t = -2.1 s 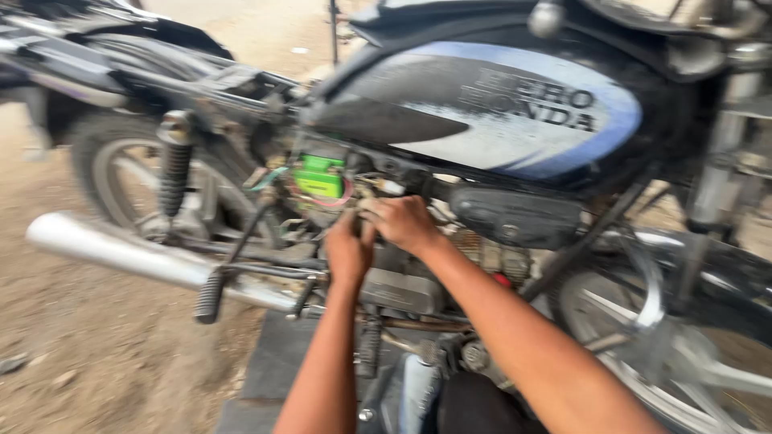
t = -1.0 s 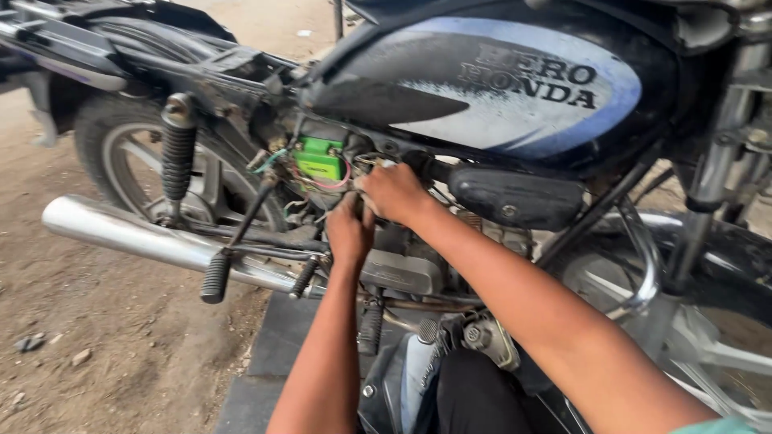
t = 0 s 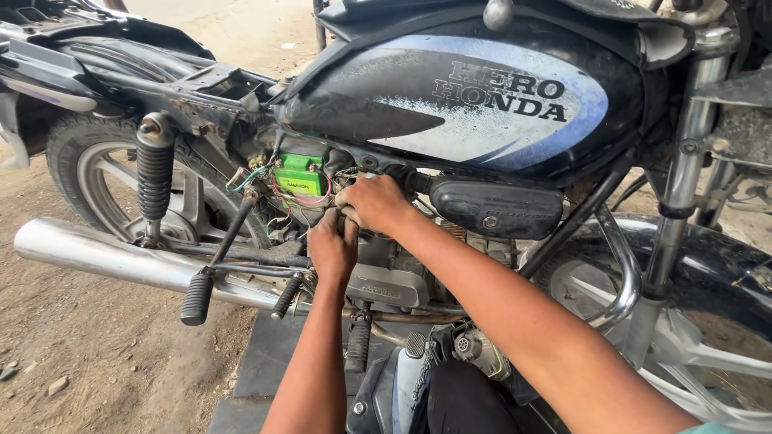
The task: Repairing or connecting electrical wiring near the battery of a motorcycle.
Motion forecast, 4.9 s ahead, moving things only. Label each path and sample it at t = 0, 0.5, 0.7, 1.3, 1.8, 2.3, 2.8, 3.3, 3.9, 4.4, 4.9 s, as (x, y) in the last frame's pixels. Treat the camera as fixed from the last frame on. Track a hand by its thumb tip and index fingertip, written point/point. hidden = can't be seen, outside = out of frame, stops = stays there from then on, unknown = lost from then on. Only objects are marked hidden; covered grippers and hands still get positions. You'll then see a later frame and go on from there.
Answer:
short thin wire: hidden hidden hidden (360, 233) (383, 250) (384, 235) (385, 260) (390, 242) (388, 230) (379, 218) (377, 221)
small beige wiring connector: hidden hidden hidden (343, 214) (346, 213) (353, 208) (353, 208) (350, 211) (361, 204) (366, 211) (367, 214)
left hand: (352, 216)/(342, 224) (349, 217)/(342, 223) (346, 218)/(341, 213) (356, 230)/(352, 224) (342, 218)/(338, 220) (376, 232)/(375, 232) (378, 249)/(375, 250) (366, 208)/(347, 207) (355, 206)/(363, 203) (362, 213)/(369, 203) (363, 216)/(370, 204)
right hand: (346, 212)/(344, 207) (345, 211)/(344, 208) (344, 212)/(342, 206) (365, 228)/(364, 221) (385, 251)/(382, 253) (389, 241)/(384, 243) (388, 271)/(390, 265) (392, 257)/(398, 254) (395, 241)/(393, 236) (382, 223)/(385, 226) (378, 225)/(383, 229)

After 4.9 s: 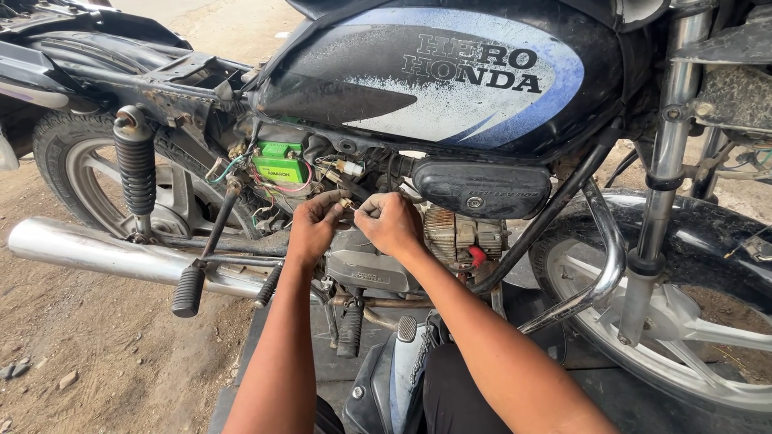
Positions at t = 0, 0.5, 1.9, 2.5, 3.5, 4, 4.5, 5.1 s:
short thin wire: (353, 210) (352, 210) (357, 222) (354, 223) (356, 225) (352, 219) (347, 214) (339, 207)
right hand: (355, 214)/(360, 218) (356, 215)/(359, 219) (370, 213)/(373, 202) (360, 221)/(364, 224) (373, 244)/(381, 229) (353, 230)/(358, 219) (346, 222)/(351, 220) (338, 218)/(346, 220)

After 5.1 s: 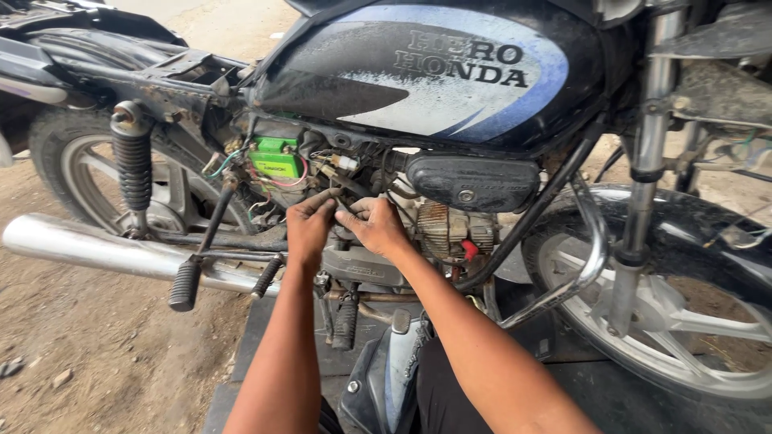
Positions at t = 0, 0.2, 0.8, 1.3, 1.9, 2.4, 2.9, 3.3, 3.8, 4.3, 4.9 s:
short thin wire: (340, 204) (335, 190) (340, 194) (337, 192) stops
right hand: (339, 215)/(346, 217) (378, 202)/(368, 219) (354, 196)/(353, 189) (349, 196)/(353, 192) (350, 208)/(350, 207) (343, 198)/(343, 196) (343, 199)/(344, 199) (341, 200)/(343, 200) (343, 200)/(341, 197) (343, 196)/(345, 197) (338, 202)/(342, 206)

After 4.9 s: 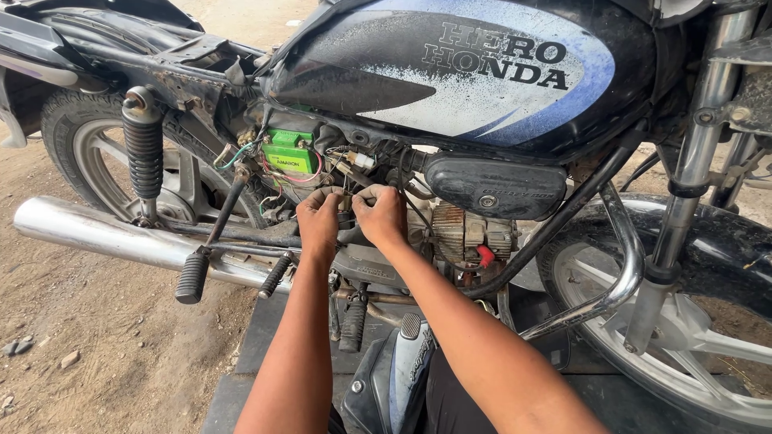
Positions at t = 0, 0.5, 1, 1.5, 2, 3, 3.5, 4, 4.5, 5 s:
right hand: (354, 196)/(357, 201) (365, 208)/(361, 200) (349, 235)/(355, 222) (375, 210)/(375, 212) (368, 205)/(369, 207) (363, 220)/(366, 216) (369, 211)/(374, 210) stops

